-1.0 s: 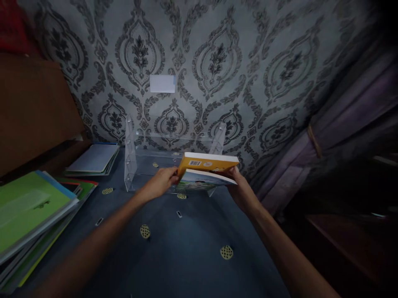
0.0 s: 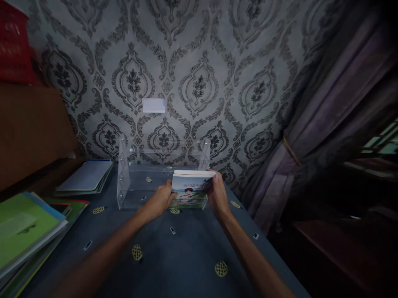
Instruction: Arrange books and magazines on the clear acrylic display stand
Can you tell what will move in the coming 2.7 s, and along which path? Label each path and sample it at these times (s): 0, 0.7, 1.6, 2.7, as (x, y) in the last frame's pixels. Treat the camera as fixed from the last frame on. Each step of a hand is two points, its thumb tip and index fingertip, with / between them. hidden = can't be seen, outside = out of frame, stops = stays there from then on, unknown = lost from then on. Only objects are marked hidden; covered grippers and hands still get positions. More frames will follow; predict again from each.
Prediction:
left hand: (175, 192)/(176, 186) (173, 194)/(174, 191) (175, 193)/(174, 194) (159, 196)/(167, 189)

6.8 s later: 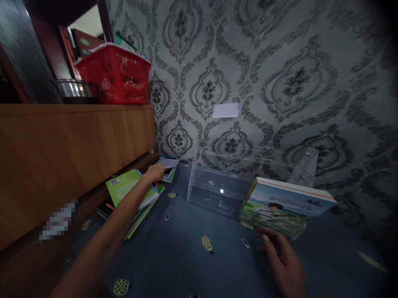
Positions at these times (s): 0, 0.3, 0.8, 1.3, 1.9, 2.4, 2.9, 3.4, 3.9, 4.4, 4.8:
thin grey notebook: (167, 164) (166, 164) (155, 161) (154, 172) (158, 191) (174, 247) (191, 272) (193, 268) stops
left hand: (164, 172)/(163, 173) (161, 170)/(162, 170) (146, 159)/(148, 159) (142, 164)/(143, 166) (148, 171)/(148, 173) (180, 202)/(183, 203) (201, 224)/(204, 228) (182, 249)/(185, 234) (208, 251)/(208, 231) outside outside
right hand: (262, 234)/(258, 230) (259, 233)/(255, 230) (256, 234)/(252, 230) (250, 236)/(248, 231) (243, 238)/(241, 234) (237, 239)/(234, 235) (226, 253)/(217, 248) (219, 260)/(208, 248) (216, 263)/(206, 255) (216, 265)/(207, 257) (211, 272)/(207, 257)

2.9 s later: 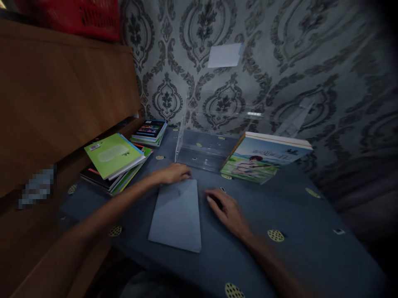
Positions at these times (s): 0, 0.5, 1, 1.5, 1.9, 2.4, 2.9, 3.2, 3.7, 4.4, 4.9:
thin grey notebook: (177, 214) (179, 211) (179, 211) (179, 211) (179, 211) (179, 211) (179, 211) (177, 212) (183, 204) (186, 206) (184, 207)
left hand: (188, 178)/(190, 181) (170, 199)/(174, 187) (193, 198)/(194, 184) (183, 232)/(198, 234) (180, 242)/(202, 253) (183, 248)/(203, 253) (162, 200)/(171, 189) (159, 184)/(158, 176) (175, 184)/(178, 180) (165, 211)/(171, 218) (170, 217)/(175, 211)
right hand: (209, 197)/(201, 194) (202, 203)/(193, 195) (199, 205)/(191, 201) (199, 206)/(192, 202) (195, 211)/(192, 202) (193, 206)/(190, 192) (191, 200)/(189, 186) (190, 200)/(189, 185) (204, 186)/(201, 177) (209, 232)/(200, 237) (189, 212)/(174, 199)

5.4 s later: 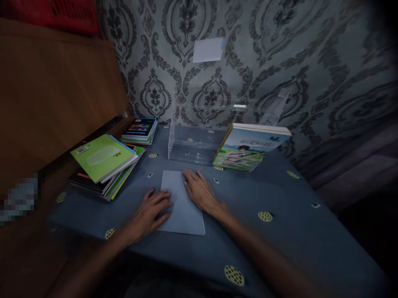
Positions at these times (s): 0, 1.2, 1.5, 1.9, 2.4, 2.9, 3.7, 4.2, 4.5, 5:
thin grey notebook: (181, 202) (181, 202) (181, 202) (181, 202) (187, 194) (204, 181) (252, 116) (257, 142) (259, 143) (255, 142)
left hand: (166, 213)/(172, 206) (175, 211)/(186, 206) (168, 198)/(166, 180) (167, 186)/(164, 181) (178, 185)/(177, 176) (190, 178)/(188, 169) (215, 128)/(213, 128) (233, 145)/(229, 148) (241, 143)/(230, 150) (236, 146)/(228, 150)
right hand: (186, 182)/(181, 173) (199, 240)/(193, 191) (201, 241)/(193, 193) (205, 246)/(194, 194) (204, 237)/(205, 182) (216, 198)/(211, 187) (256, 136)/(257, 137) (266, 151)/(263, 152) (266, 153)/(265, 156) (268, 155)/(270, 160)

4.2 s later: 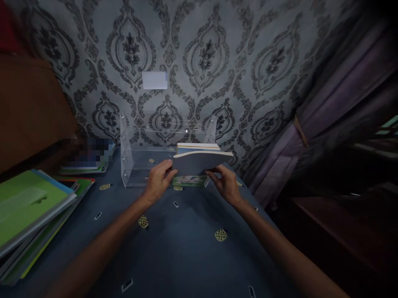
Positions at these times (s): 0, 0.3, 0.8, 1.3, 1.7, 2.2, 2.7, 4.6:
right hand: (207, 170)/(206, 171) (207, 171)/(209, 173) (210, 172)/(213, 176) (211, 169)/(212, 171) (211, 171)/(213, 177) (210, 171)/(211, 177) (210, 171)/(210, 175) (223, 166)/(205, 157)

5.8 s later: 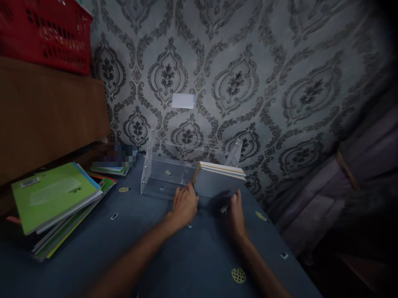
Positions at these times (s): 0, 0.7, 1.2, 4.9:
left hand: (196, 196)/(193, 189) (192, 201)/(193, 189) (169, 208)/(178, 203) (65, 169)/(67, 167)

